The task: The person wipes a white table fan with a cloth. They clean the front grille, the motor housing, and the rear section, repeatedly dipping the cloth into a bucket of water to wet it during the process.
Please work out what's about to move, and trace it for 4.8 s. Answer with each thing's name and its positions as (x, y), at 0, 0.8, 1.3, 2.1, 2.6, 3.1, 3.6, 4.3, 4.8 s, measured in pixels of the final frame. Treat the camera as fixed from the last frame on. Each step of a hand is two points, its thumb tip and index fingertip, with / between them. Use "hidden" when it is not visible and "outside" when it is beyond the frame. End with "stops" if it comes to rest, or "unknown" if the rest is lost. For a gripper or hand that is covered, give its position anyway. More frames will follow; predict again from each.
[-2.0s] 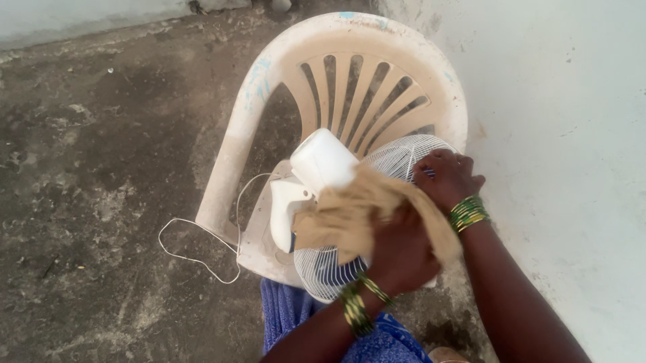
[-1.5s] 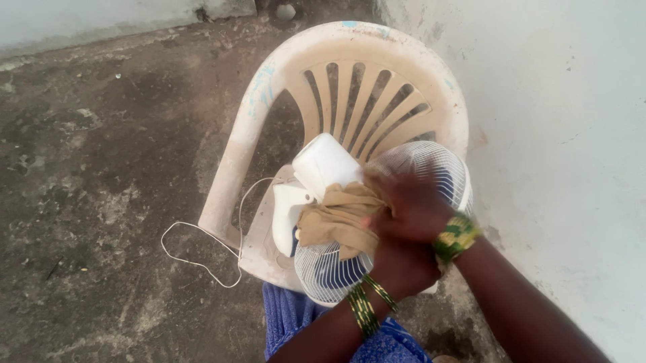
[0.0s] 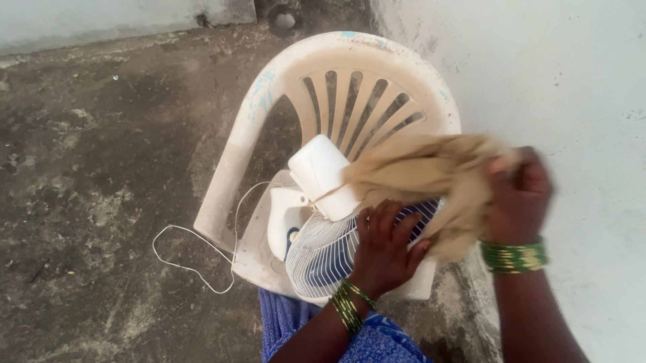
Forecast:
white table fan: (351, 217) (354, 218) (348, 213) (338, 204) (339, 211) (341, 212) (349, 205) stops
tan cloth: (434, 182) (417, 221) (384, 222) (354, 236) (352, 239) (319, 227) (324, 221) (298, 238) (301, 227)
left hand: (420, 244)/(415, 220) (418, 275)/(404, 230) (402, 283)/(374, 247) (380, 270)/(341, 216) (338, 269)/(335, 225) (326, 260)/(328, 223) (339, 229)/(329, 211) (338, 250)/(335, 242) (329, 234)/(322, 227)
right hand: (503, 157)/(506, 163) (408, 194)/(406, 185) (381, 214)/(380, 212) (331, 226)/(330, 205) (356, 224)/(352, 205) (350, 236)/(348, 232) (337, 249)/(346, 222) (341, 253)/(349, 228) (336, 252)/(337, 226)

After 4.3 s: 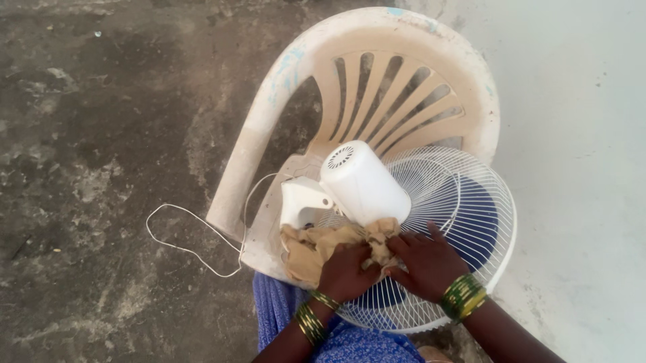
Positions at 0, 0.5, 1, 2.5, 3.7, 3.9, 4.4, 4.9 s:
tan cloth: (331, 248) (330, 232) (313, 225) (312, 223) (342, 240) (341, 238) (325, 234) (351, 231)
left hand: (378, 265)/(370, 253) (362, 244)/(350, 232) (338, 228)/(332, 221) (336, 226)/(332, 231) (368, 267)/(368, 258) (357, 261)/(357, 256) (354, 249)/(349, 247) (400, 260)/(392, 249)
right hand: (386, 273)/(392, 243) (381, 272)/(377, 239) (382, 268)/(383, 247) (377, 263)/(381, 244) (388, 245)/(389, 226) (387, 247)/(386, 226) (385, 249)/(381, 231) (399, 240)/(387, 211)

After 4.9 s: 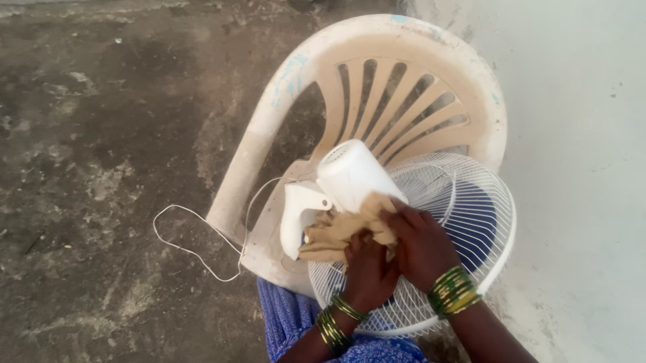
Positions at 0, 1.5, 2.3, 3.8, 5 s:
tan cloth: (348, 230) (348, 208) (338, 160) (320, 207) (339, 233)
left hand: (397, 262)/(389, 251) (384, 246)/(374, 214) (364, 188)/(333, 156) (328, 208)/(332, 214) (365, 269)/(365, 253)
right hand: (396, 241)/(384, 211) (391, 241)/(379, 205) (377, 242)/(379, 213) (379, 244)/(379, 226) (391, 215)/(386, 207)

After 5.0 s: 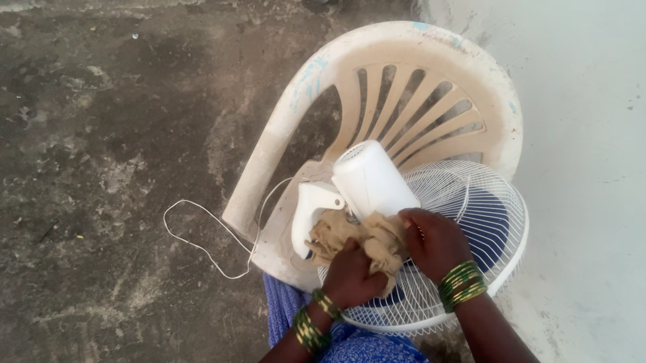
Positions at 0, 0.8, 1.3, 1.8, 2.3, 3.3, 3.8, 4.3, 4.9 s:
white table fan: (406, 230) (406, 236) (407, 240) (407, 243) (410, 246) (408, 239) (410, 246) (408, 227) (411, 222)
tan cloth: (357, 240) (335, 236) (356, 252) (348, 241) (341, 240) (388, 220) (514, 191) (528, 185) (495, 162)
left hand: (383, 275)/(382, 260) (352, 259)/(342, 261) (405, 281)/(399, 265) (374, 252)/(359, 268) (369, 254)/(354, 264) (433, 288)/(417, 249) (457, 297)/(428, 241) (464, 290)/(425, 213) (446, 279)/(426, 217)
right hand: (410, 224)/(405, 216) (400, 232)/(398, 223) (399, 231)/(397, 226) (399, 234)/(397, 226) (398, 235)/(396, 226) (443, 206)/(436, 205) outside/(645, 163) (602, 162)/(600, 164) (516, 166)/(531, 157)

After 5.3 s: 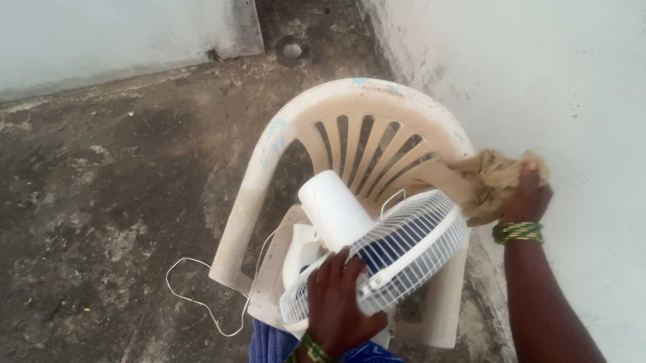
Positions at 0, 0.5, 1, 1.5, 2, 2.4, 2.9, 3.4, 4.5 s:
white table fan: (361, 250) (346, 276) (325, 318) (320, 324) (336, 320) (307, 314) (310, 320) (319, 320) (335, 328)
tan cloth: (476, 184) (434, 196) (380, 252) (387, 276) (390, 291) (350, 289) (377, 291) (356, 279) (360, 300)
left hand: (377, 315)/(359, 268) outside/(294, 317) outside/(253, 337) outside/(235, 306) (243, 332)/(235, 276) (303, 306)/(298, 268) (323, 307)/(307, 292) (319, 302)/(310, 294) (349, 306)/(337, 295)
right hand: (531, 166)/(515, 169) (442, 182)/(441, 182) (378, 277)/(373, 263) (357, 298)/(376, 294) (354, 289)/(381, 303) (315, 288)/(332, 295) (374, 249)/(368, 254) (348, 312)/(353, 265) (371, 315)/(359, 285)

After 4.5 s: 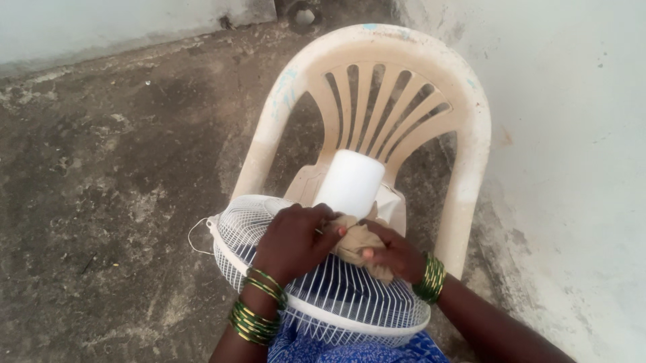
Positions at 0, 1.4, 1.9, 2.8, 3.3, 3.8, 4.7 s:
white table fan: (328, 254) (324, 270) (322, 272) (317, 266) (325, 264) (324, 262) (324, 271)
tan cloth: (358, 242) (363, 239) (361, 224) (352, 229) (367, 236) (342, 242) (358, 256)
left hand: (342, 233)/(332, 226) (341, 271)/(339, 207) (339, 248)/(325, 233) (342, 270)/(330, 231) (338, 262)/(329, 227) (334, 266)/(319, 203) (334, 269)/(318, 277)
right hand: (368, 254)/(358, 231) (384, 261)/(369, 240) (385, 265)/(378, 254) (364, 252)/(361, 248) (381, 256)/(393, 253) (352, 258)/(340, 221) (368, 274)/(366, 258)

